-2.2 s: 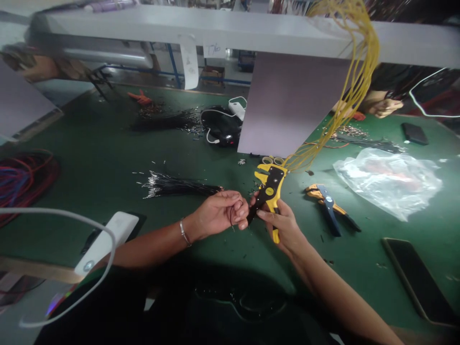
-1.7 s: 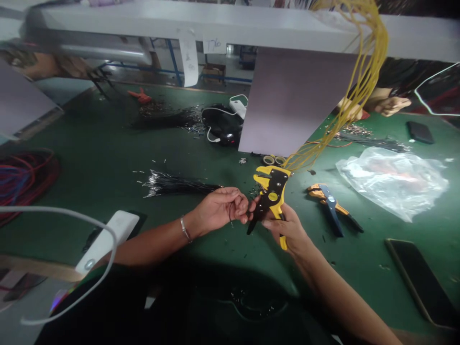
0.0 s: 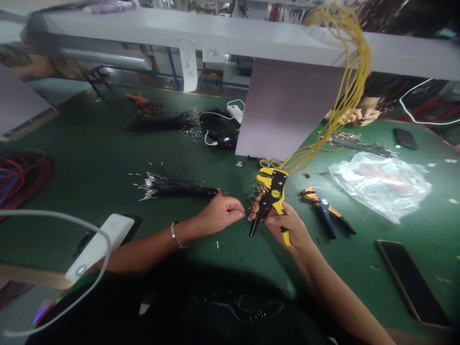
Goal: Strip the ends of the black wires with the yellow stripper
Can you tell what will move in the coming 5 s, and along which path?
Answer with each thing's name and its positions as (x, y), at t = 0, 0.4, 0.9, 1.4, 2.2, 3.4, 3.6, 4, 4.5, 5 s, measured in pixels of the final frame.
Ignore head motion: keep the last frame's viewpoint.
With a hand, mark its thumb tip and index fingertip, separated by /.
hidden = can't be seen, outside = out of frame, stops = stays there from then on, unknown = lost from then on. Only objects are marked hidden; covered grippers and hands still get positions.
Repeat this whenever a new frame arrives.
yellow and black wire stripper: (275, 195) (273, 197) (257, 206) (253, 207) (249, 212) (247, 214) (248, 214) (247, 214) (247, 212) (255, 205)
thin black wire: (231, 217) (227, 206) (224, 208) (227, 209) (232, 211) (231, 210) (231, 210) (231, 211) (232, 209) (234, 205)
left hand: (243, 213)/(243, 219) (239, 201)/(239, 204) (237, 202)/(232, 204) (236, 206)/(234, 207) (244, 215)/(241, 218) (244, 215)/(236, 219) (242, 216)/(237, 219) (239, 219)/(235, 219) (243, 216)/(239, 218) (241, 207)/(239, 205)
right hand: (269, 221)/(262, 200) (260, 219)/(259, 202) (248, 223)/(246, 211) (242, 229)/(242, 210) (253, 226)/(252, 205) (252, 226)/(250, 215) (251, 227)/(249, 215) (251, 227)/(249, 216) (251, 225)/(250, 216) (255, 217)/(255, 215)

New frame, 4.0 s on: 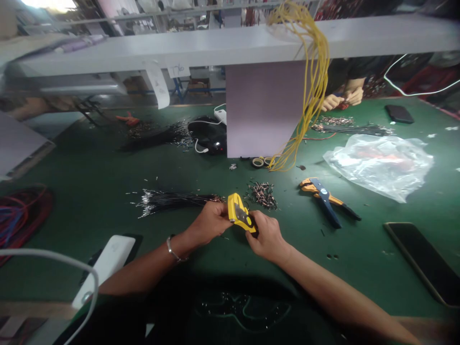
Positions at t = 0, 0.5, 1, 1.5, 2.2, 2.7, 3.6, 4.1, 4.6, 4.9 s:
yellow and black wire stripper: (244, 218) (245, 215) (252, 207) (258, 203) (264, 215) (262, 221) (262, 223) (264, 224) (265, 225) (263, 221)
thin black wire: (226, 217) (227, 215) (229, 210) (227, 204) (217, 204) (219, 208) stops
left hand: (235, 224)/(231, 225) (239, 220)/(235, 223) (236, 211)/(235, 210) (230, 201)/(229, 203) (224, 200)/(222, 202) (227, 206)/(225, 208) stops
right hand: (250, 230)/(246, 219) (251, 227)/(248, 219) (253, 218)/(254, 217) (252, 219)/(252, 213) (268, 247)/(252, 230) (268, 253)/(251, 237) (265, 253)/(254, 239) (263, 251)/(256, 242) (260, 251)/(258, 244) (258, 247)/(258, 241)

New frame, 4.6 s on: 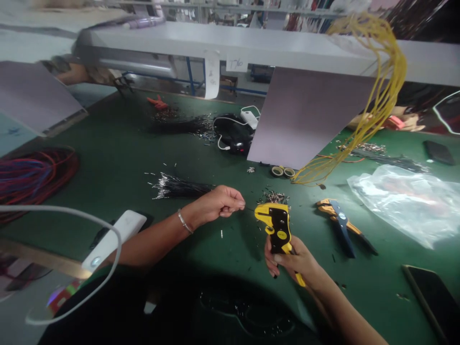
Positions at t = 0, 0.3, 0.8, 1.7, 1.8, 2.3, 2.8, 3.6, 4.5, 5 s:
yellow and black wire stripper: (281, 234) (279, 229) (284, 225) (282, 228) (277, 231) (252, 250) (248, 253) (261, 242) (256, 242) (255, 236)
thin black wire: (236, 206) (236, 204) (237, 203) (240, 180) (240, 182) (241, 189) (245, 195) (240, 189) (242, 190) (244, 188)
left hand: (244, 206)/(240, 206) (244, 206)/(241, 207) (244, 205)/(245, 208) (242, 187)/(247, 190) (242, 186)/(247, 188) (245, 197)/(246, 201) (247, 201)/(247, 206) (243, 196)/(243, 201) (244, 197)/(246, 201) (245, 194)/(247, 199)
right hand: (272, 258)/(269, 251) (270, 253)/(269, 248) (274, 250)/(274, 244) (275, 256)/(273, 249) (269, 258)/(268, 251) (262, 261)/(255, 247) (258, 263)/(250, 250) (255, 271)/(254, 262) (257, 258)/(255, 253) (257, 256)/(259, 251)

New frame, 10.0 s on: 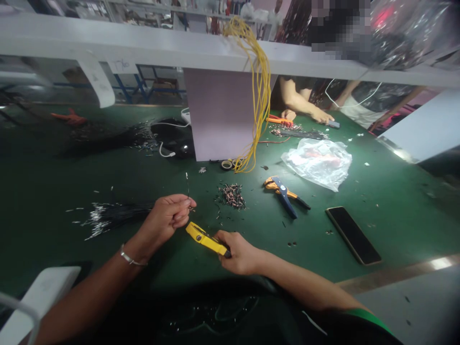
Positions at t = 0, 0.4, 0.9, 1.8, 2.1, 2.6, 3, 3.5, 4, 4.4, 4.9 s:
yellow and black wire stripper: (211, 242) (211, 243) (211, 243) (211, 243) (211, 243) (215, 239) (212, 253) (208, 263) (219, 243) (218, 236) (217, 232)
right hand: (224, 259)/(220, 251) (224, 260)/(219, 251) (225, 260)/(219, 251) (225, 260)/(219, 252) (224, 259)/(220, 251) (226, 259)/(222, 255) (223, 265)/(214, 257) (221, 273)/(212, 265) (218, 273)/(216, 263) (219, 270)/(216, 259) (219, 262)/(217, 252)

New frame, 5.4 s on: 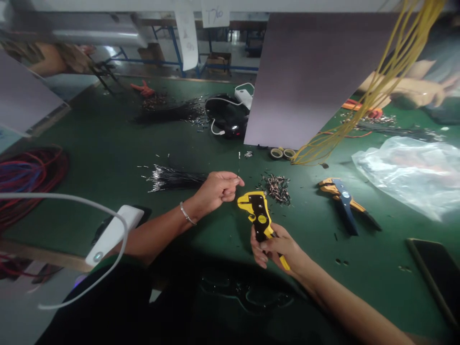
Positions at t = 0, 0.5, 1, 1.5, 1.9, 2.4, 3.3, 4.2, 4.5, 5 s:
yellow and black wire stripper: (262, 218) (264, 221) (257, 227) (263, 218) (263, 220) (286, 207) (236, 245) (259, 222) (240, 241) (241, 241)
thin black wire: (238, 176) (242, 178) (240, 176) (241, 178) (239, 177) (231, 169) (222, 166) (221, 165) (223, 166) (232, 175)
left hand: (243, 183)/(244, 186) (244, 183)/(245, 188) (244, 182)/(245, 187) (243, 182)/(244, 186) (242, 183)/(243, 186) (237, 173)/(239, 178) (226, 168)/(229, 169) (224, 165)/(226, 166) (227, 167)/(229, 168) (237, 178)/(240, 180)
right hand: (263, 250)/(260, 238) (261, 250)/(259, 238) (259, 251)/(256, 238) (264, 250)/(259, 237) (266, 254)/(258, 239) (283, 237)/(279, 222) (246, 253)/(238, 233) (268, 231)/(266, 214) (249, 249)/(245, 231) (252, 214)/(250, 205)

